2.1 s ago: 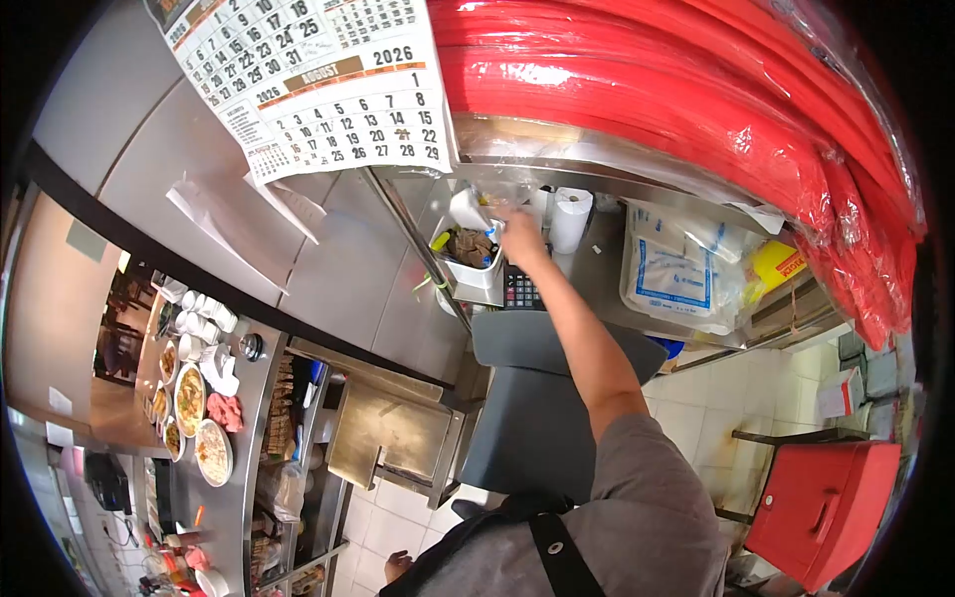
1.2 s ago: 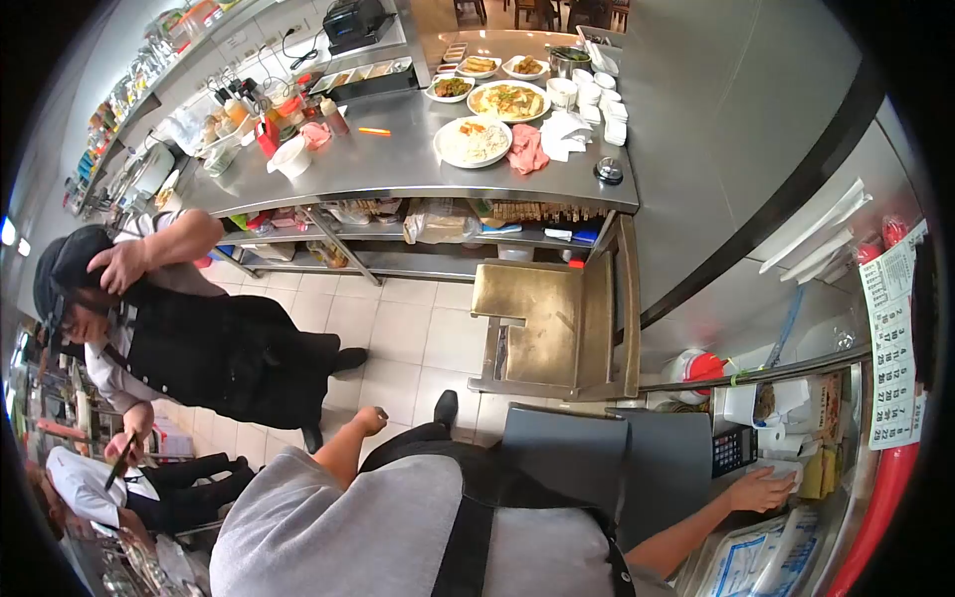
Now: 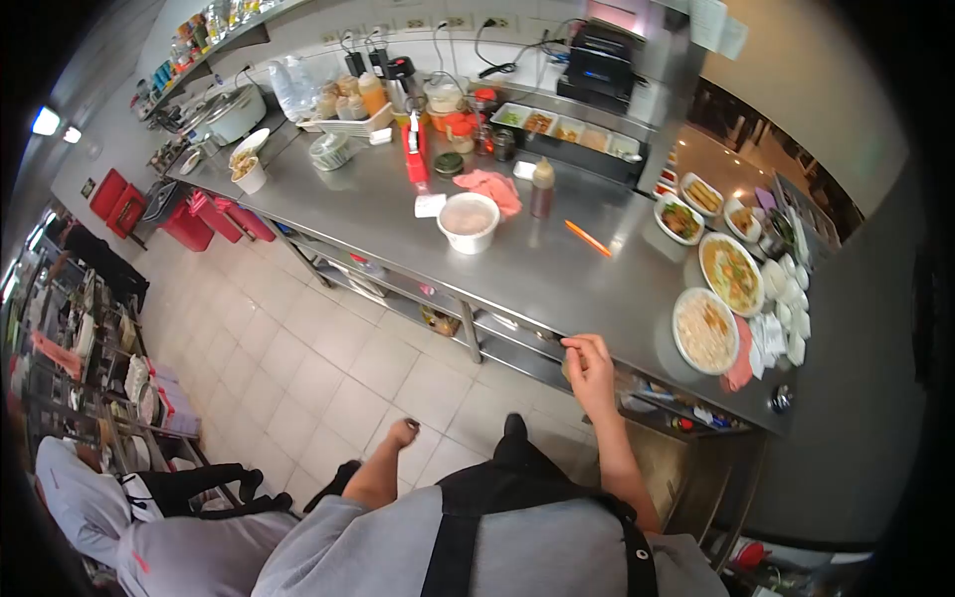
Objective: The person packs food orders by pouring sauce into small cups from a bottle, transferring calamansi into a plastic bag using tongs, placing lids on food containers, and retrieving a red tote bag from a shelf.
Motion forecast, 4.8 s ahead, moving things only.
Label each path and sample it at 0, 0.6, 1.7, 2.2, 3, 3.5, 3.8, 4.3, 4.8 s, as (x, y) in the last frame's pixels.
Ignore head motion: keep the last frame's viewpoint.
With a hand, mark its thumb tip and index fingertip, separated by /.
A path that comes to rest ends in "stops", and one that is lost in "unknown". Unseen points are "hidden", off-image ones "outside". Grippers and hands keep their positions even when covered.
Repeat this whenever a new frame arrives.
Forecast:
white lidded soup container: (469, 221) (453, 215) (327, 172) stops
larger paper bowl of fried food: (248, 173) (248, 173) (242, 166) (264, 154) stops
left hand: (418, 430)/(419, 427) (357, 430)/(359, 433) (226, 177)/(233, 179) (240, 179)/(243, 179) (230, 158)/(233, 157) (259, 157)/(262, 154) (274, 156)/(277, 151) (275, 147)/(278, 140) (276, 85)/(261, 78)
right hand: (574, 348)/(569, 343) (476, 213)/(477, 204) (296, 128)/(305, 123) (258, 113)/(264, 111) (285, 119)/(294, 118) (396, 154)/(414, 144) (394, 157)/(410, 149) (374, 137)/(387, 136) (306, 124)/(322, 120)

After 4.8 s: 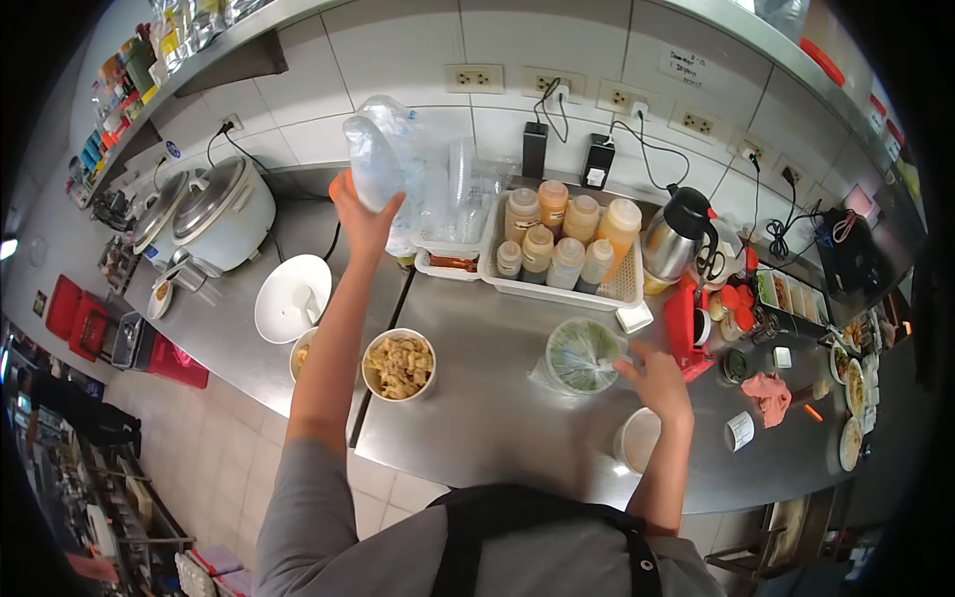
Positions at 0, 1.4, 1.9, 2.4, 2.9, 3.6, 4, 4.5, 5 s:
larger paper bowl of fried food: (398, 366) (474, 377) (496, 354) stops
smaller paper bowl of fried food: (301, 355) (366, 359) (418, 351) stops
labeled squeeze bottle of brown sauce: (522, 212) (522, 212) (522, 212) (522, 212) (522, 212) (522, 212) (522, 196) (608, 286) (685, 356)
small clear sauce cup with hinged lid: hidden hidden hidden hidden hidden (518, 392) (520, 441) (538, 441) (535, 443)
small clear sauce cup with hinged lid: hidden hidden hidden hidden hidden (513, 398) (533, 418) stops
left hand: (399, 196)/(343, 170) (343, 376)/(340, 368) (316, 303)/(315, 311) (459, 202)/(463, 201) (465, 204)/(459, 202) (486, 408)/(498, 400) (500, 461)/(512, 451) (531, 450)/(531, 445) (536, 456)/(534, 448)
right hand: (619, 366)/(637, 347) (504, 388)/(498, 382) (609, 391)/(606, 382) (609, 410)/(606, 401) (634, 424)/(631, 415) (531, 219)/(548, 198) (512, 223)/(536, 185) (595, 302)/(634, 224) (672, 368)/(718, 311)

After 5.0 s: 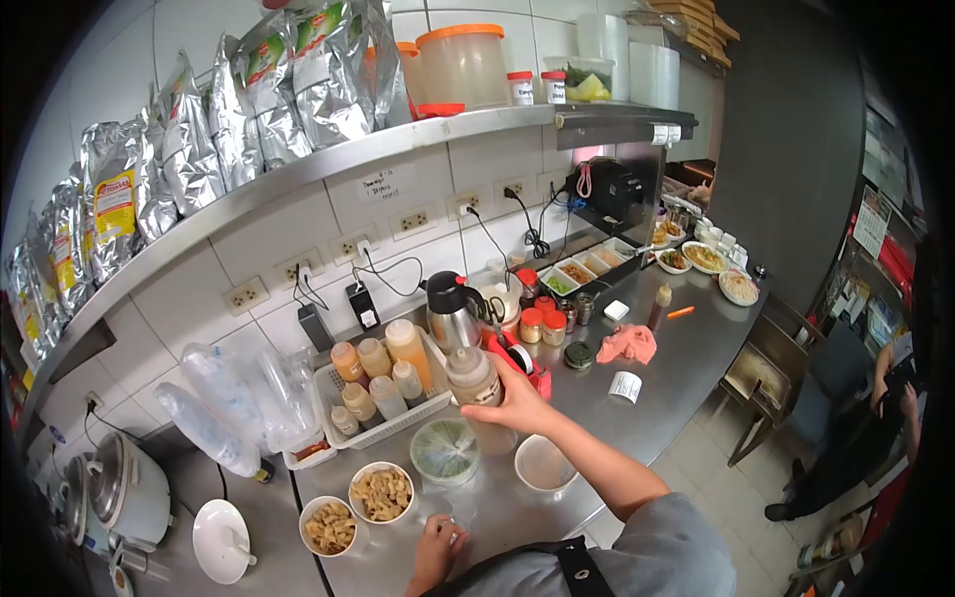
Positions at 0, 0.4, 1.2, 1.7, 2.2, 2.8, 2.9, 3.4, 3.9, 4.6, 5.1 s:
labeled squeeze bottle of brown sauce: (480, 397) (466, 383) (486, 403) (466, 487) (500, 486) (526, 475) (523, 475) (501, 471) (474, 481) (467, 522) (478, 518)
small clear sauce cup with hinged lid: (455, 530) (449, 531) (434, 533) (421, 553) (442, 547) (461, 527) (459, 527) (449, 540) (438, 548) (426, 560) (416, 570)
left hand: (465, 537)/(458, 533) (474, 533)/(461, 521) (455, 535)/(429, 516) (442, 553)/(383, 547) (467, 548)/(410, 534) (483, 527)/(429, 508) (484, 526)/(430, 507) (474, 532)/(419, 519) (463, 544)/(405, 534) (450, 560)/(396, 553) (435, 570)/(397, 561)
right hand: (466, 413)/(477, 351) (457, 411)/(460, 348) (474, 435)/(474, 363) (484, 504)/(445, 471) (496, 514)/(456, 496) (524, 496)/(483, 481) (522, 495)/(480, 483) (487, 506)/(454, 505) (466, 518)/(435, 519) (477, 540)/(444, 506) (486, 539)/(468, 497)

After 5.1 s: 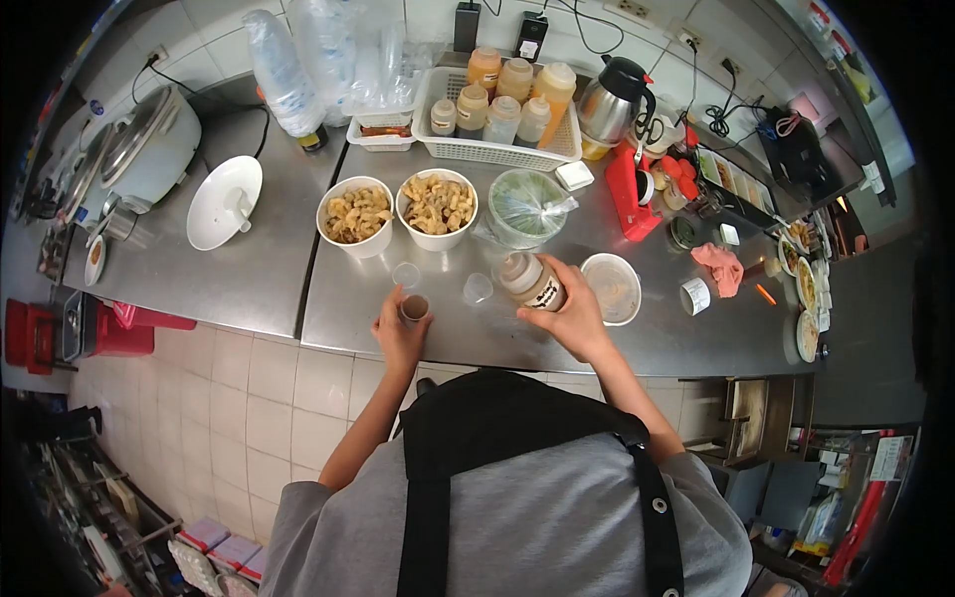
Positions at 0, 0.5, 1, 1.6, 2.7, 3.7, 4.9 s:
labeled squeeze bottle of brown sauce: (537, 287) (542, 293) (583, 281) (581, 261) (575, 156) (455, 73) (455, 73)
small clear sauce cup with hinged lid: (477, 290) (476, 287) (489, 291) (482, 294) (481, 289) (478, 306) (480, 309)
left hand: (431, 320)/(402, 287) (489, 304)/(482, 269) (504, 306)/(482, 271) (502, 305)/(478, 273) (497, 301)/(478, 272) (491, 317)/(479, 291) (494, 320)/(484, 288)
right hand: (524, 316)/(540, 259) (535, 323)/(550, 267) (560, 292)/(536, 259) (540, 285)/(519, 261) (569, 160)/(580, 97) (527, 293)/(528, 293) (478, 303)/(486, 293)

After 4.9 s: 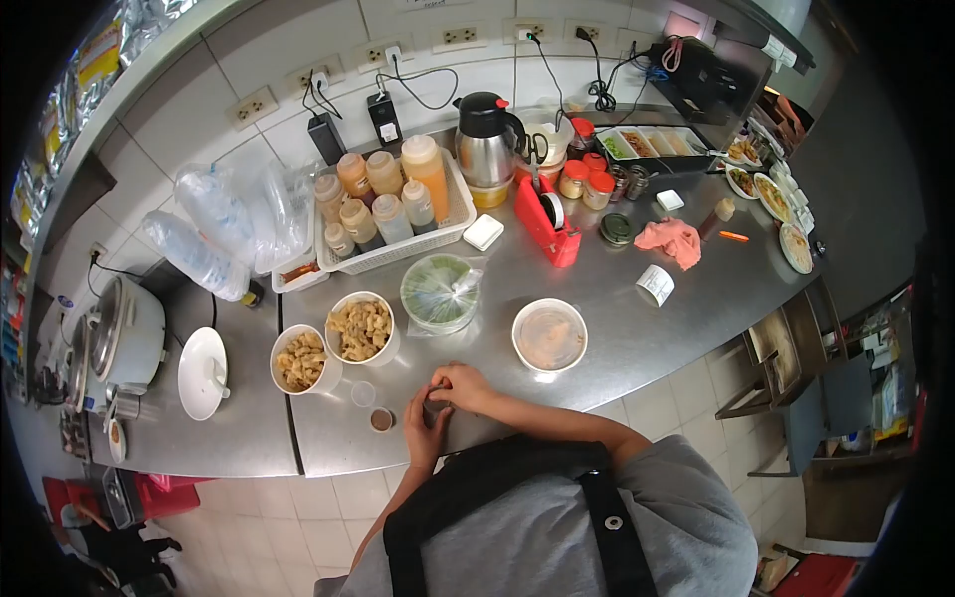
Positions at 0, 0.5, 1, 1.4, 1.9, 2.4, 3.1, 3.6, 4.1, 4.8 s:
small clear sauce cup with hinged lid: (382, 419) (382, 419) (382, 419) (382, 419) (378, 421) (378, 418) (396, 418) (399, 418) (448, 390) (450, 391)
left hand: (450, 410)/(427, 387) (451, 408)/(429, 387) (449, 411)/(431, 388) (397, 434)/(342, 428) (392, 422)/(344, 415) (394, 423)/(355, 410) (408, 421)/(387, 408) (412, 421)/(385, 399) (466, 412)/(436, 369) (168, 216)/(154, 192)
right hand: (431, 399)/(437, 386) (436, 393)/(436, 384) (441, 385)/(444, 383) (413, 391)/(408, 373) (384, 379)/(387, 381) (375, 420)/(370, 400) (397, 413)/(395, 405) (405, 412)/(403, 406) (447, 391)/(453, 376) (569, 270)/(577, 271)

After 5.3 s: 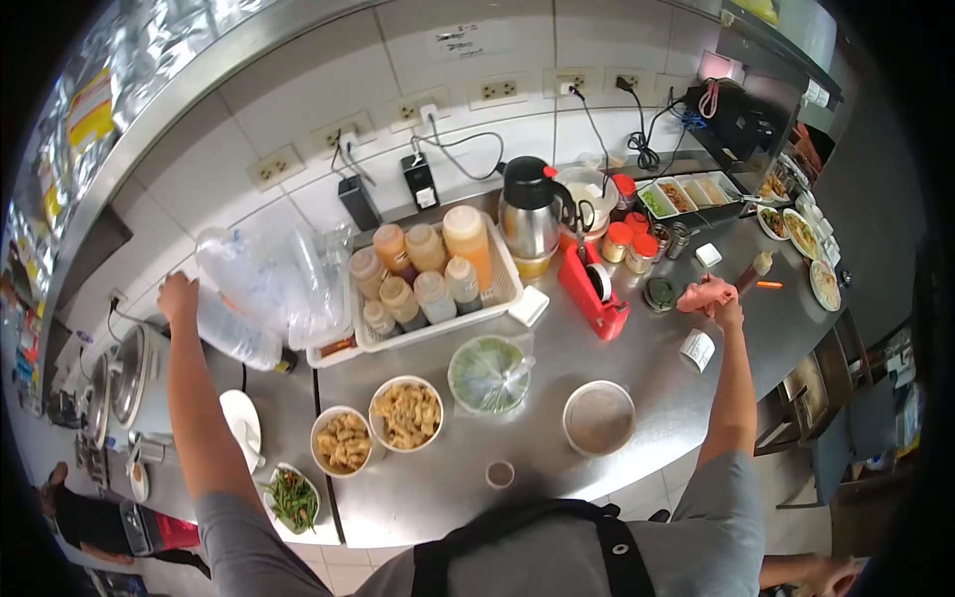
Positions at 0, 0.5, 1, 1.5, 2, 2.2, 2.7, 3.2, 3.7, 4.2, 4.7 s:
small clear sauce cup with hinged lid: (500, 475) (500, 475) (500, 475) (500, 475) (500, 475) (500, 475) (500, 475) (500, 475) (496, 470) (479, 495) (478, 495)
small clear sauce cup with hinged lid: (500, 478) (500, 478) (500, 478) (500, 478) (500, 478) hidden hidden hidden (495, 477) (479, 501) (478, 501)
clear plastic bag: (201, 303) (204, 310) (154, 282) (258, 427) (365, 502) (413, 500) (428, 510) (450, 496) (457, 508) (466, 497) (474, 499)
pink cloth: (707, 296) (705, 295) (709, 315) stops
left hand: (196, 279)/(184, 283) (177, 286)/(170, 292) (115, 260)/(113, 255) (155, 360)/(151, 332) (360, 495)/(344, 481) (407, 519)/(380, 492) (414, 526)/(404, 499) (412, 520)/(413, 502) (446, 520)/(443, 516) (474, 510)/(462, 486) (462, 521)/(445, 485)
right hand: (713, 296)/(716, 294) (699, 303)/(704, 293) (639, 289)/(640, 272) (316, 451)/(281, 431) (400, 558)/(378, 536) (436, 501)/(418, 477) (452, 501)/(420, 472) (469, 476)/(461, 469) (488, 473)/(488, 457) (468, 494)/(466, 488) (473, 491)/(478, 463)

